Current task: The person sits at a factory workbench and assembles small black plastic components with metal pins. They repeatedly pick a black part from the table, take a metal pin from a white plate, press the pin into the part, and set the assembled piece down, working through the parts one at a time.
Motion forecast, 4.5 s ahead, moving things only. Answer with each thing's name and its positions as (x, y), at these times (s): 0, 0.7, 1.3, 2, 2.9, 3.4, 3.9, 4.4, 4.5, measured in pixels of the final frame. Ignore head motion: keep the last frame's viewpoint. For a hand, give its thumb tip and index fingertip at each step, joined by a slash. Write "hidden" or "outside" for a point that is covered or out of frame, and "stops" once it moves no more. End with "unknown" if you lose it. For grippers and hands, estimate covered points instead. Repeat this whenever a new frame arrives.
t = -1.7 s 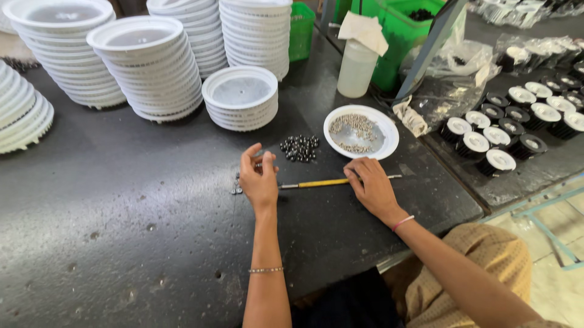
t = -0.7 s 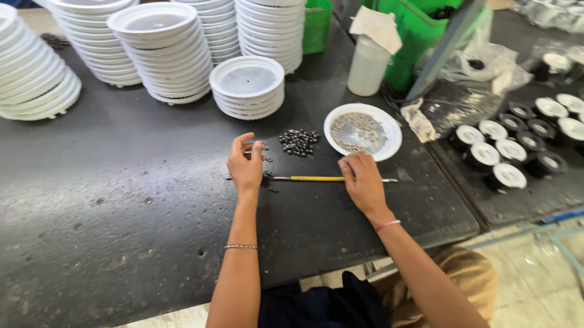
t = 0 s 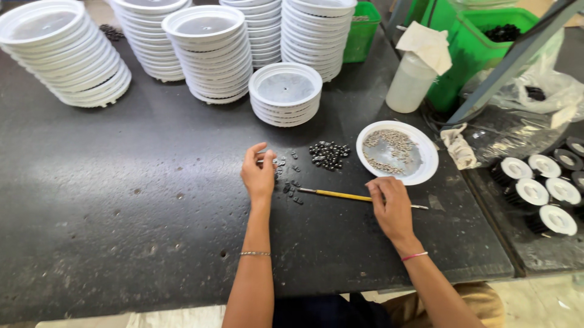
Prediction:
small black plastic part: hidden hidden hidden hidden (302, 143) (325, 149) (321, 150) stops
left hand: (270, 150)/(264, 143) (274, 149)/(269, 141) (246, 152)/(243, 145) (276, 160)/(276, 155) (299, 142)/(300, 141) (322, 152)/(324, 147) (317, 157)/(318, 148) stops
right hand: (371, 185)/(371, 185) (368, 184)/(366, 184) (368, 188)/(365, 188) (354, 170)/(354, 168) (388, 146)/(388, 142) (379, 146)/(378, 143) (376, 147)/(375, 145) (336, 145)/(334, 142) (329, 151)/(327, 147)

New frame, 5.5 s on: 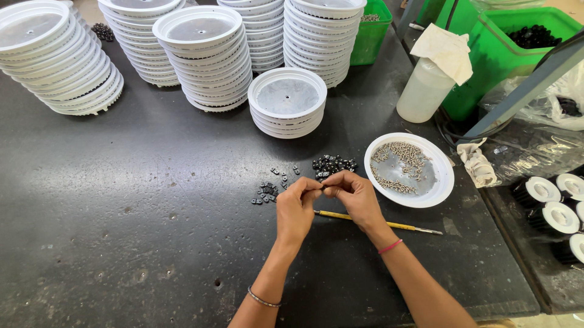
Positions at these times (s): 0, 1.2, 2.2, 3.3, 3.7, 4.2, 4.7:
small black plastic part: (323, 187) (315, 178) (317, 180) (327, 188) (330, 187) hidden hidden
left hand: (316, 190)/(316, 185) (311, 182)/(314, 176) (315, 184)/(318, 180) (323, 193)/(322, 189) (326, 193)/(324, 187) (301, 186)/(300, 172) (301, 188)/(302, 173)
right hand: (328, 189)/(326, 184) (393, 166)/(396, 163) (333, 184)/(331, 180) (333, 191)/(330, 186) (334, 188)/(335, 186) (349, 179)/(350, 169) (352, 179)/(350, 175)

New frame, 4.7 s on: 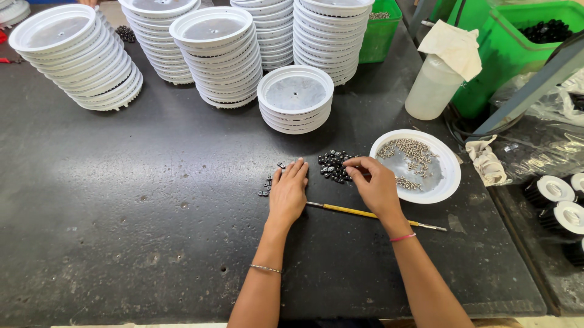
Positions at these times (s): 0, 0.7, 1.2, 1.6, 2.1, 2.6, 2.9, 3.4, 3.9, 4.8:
small black plastic part: hidden (300, 178) (316, 168) (322, 172) (320, 174) (320, 174) (323, 177) (331, 177) (321, 169) (307, 169)
left hand: (303, 178)/(304, 164) (296, 180)/(296, 176) (315, 173)/(313, 167) (318, 177)/(317, 170) (317, 180)/(314, 174) (317, 179)/(315, 176) (319, 180)/(318, 176) (326, 182)/(325, 176) (316, 172)/(313, 168) (306, 172)/(310, 170)
right hand: (349, 169)/(348, 165) (421, 147)/(422, 142) (391, 162)/(388, 157) (382, 165)/(381, 160) (337, 173)/(339, 169) (324, 178)/(326, 173) (329, 178)/(325, 170) (340, 177)/(334, 172) (389, 164)/(390, 158) (354, 162)/(353, 160)

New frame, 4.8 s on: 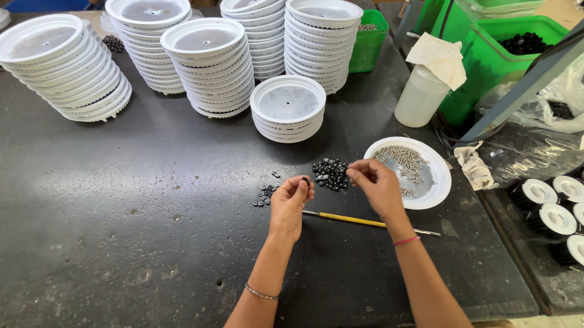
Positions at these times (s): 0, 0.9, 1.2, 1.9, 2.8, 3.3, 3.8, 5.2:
yellow-handled screwdriver: (370, 222) (370, 222) (370, 222) (370, 222) (370, 222) (370, 222) (372, 223) (361, 206)
small black plastic part: (305, 179) (304, 181) (314, 181) (322, 184) (324, 189) (330, 187) (279, 167) (293, 181)
tiny metal pin: (348, 169) (334, 179) (330, 182) (326, 184) (325, 188) hidden hidden hidden
left hand: (304, 182)/(307, 180) (305, 183)/(307, 183) (312, 185)/(314, 183) (321, 189)/(320, 186) (324, 194)/(322, 192) (330, 196)/(328, 185) (279, 170)/(279, 164) (293, 182)/(293, 175)
right hand: (351, 171)/(351, 170) (336, 181)/(337, 178) (334, 184)/(335, 180) (328, 188)/(331, 184) (331, 191)/(329, 186) (334, 185)/(333, 183) (335, 220)/(341, 214) (326, 193)/(325, 191)

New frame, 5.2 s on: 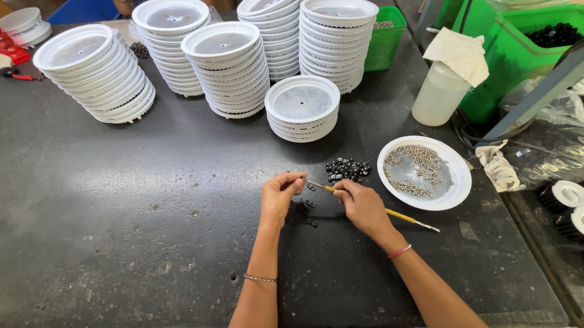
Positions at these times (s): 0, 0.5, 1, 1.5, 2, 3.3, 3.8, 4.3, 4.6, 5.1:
yellow-handled screwdriver: (372, 205) (370, 201) (372, 203) (373, 202) (373, 203) (382, 213) stops
left hand: (303, 181)/(304, 174) (301, 184)/(303, 175) (303, 185)/(303, 176) (304, 185)/(305, 178) (304, 185)/(304, 177) (305, 189)/(307, 178) (315, 192)/(310, 187) (326, 188)/(324, 180) stops
right hand: (336, 192)/(335, 190) (338, 191)/(338, 190) (339, 188)/(339, 190) (337, 192)/(340, 193) (337, 192)/(340, 189) (358, 174)/(360, 166) (413, 170)/(414, 164) (408, 181)/(408, 174) (403, 181)/(403, 174) (381, 168)/(380, 163)

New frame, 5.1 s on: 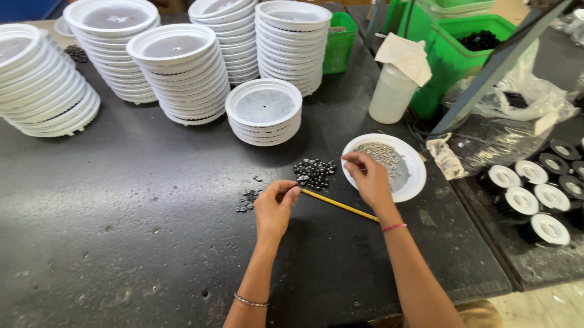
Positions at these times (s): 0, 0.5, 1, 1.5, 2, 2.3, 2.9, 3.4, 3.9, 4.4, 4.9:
small black plastic part: (298, 185) (299, 186) (300, 189) (304, 191) (303, 179) (293, 176) (287, 179) (282, 183) (296, 180) (301, 183) (304, 188)
tiny metal pin: (343, 160) (301, 186) (301, 187) (304, 189) hidden hidden hidden hidden hidden hidden hidden
tiny metal pin: hidden hidden hidden hidden hidden hidden hidden (346, 157) (303, 183) stops
left hand: (296, 189)/(294, 184) (297, 190)/(294, 186) (296, 193)/(294, 188) (298, 194)/(298, 188) (297, 183)/(296, 180) (290, 179)/(290, 175) (285, 182)/(290, 178) (283, 184)/(286, 183) (292, 185)/(295, 180) (299, 189)/(300, 184) (303, 194)/(303, 191)
right hand: (347, 166)/(346, 161) (304, 188)/(305, 185) (306, 189)/(306, 185) (310, 192)/(305, 186) (346, 169)/(346, 160) (387, 161)/(388, 157) (373, 166)/(372, 161) (348, 162)/(350, 158) (309, 184)/(309, 181) (307, 187)/(310, 182) (311, 190)/(308, 186)

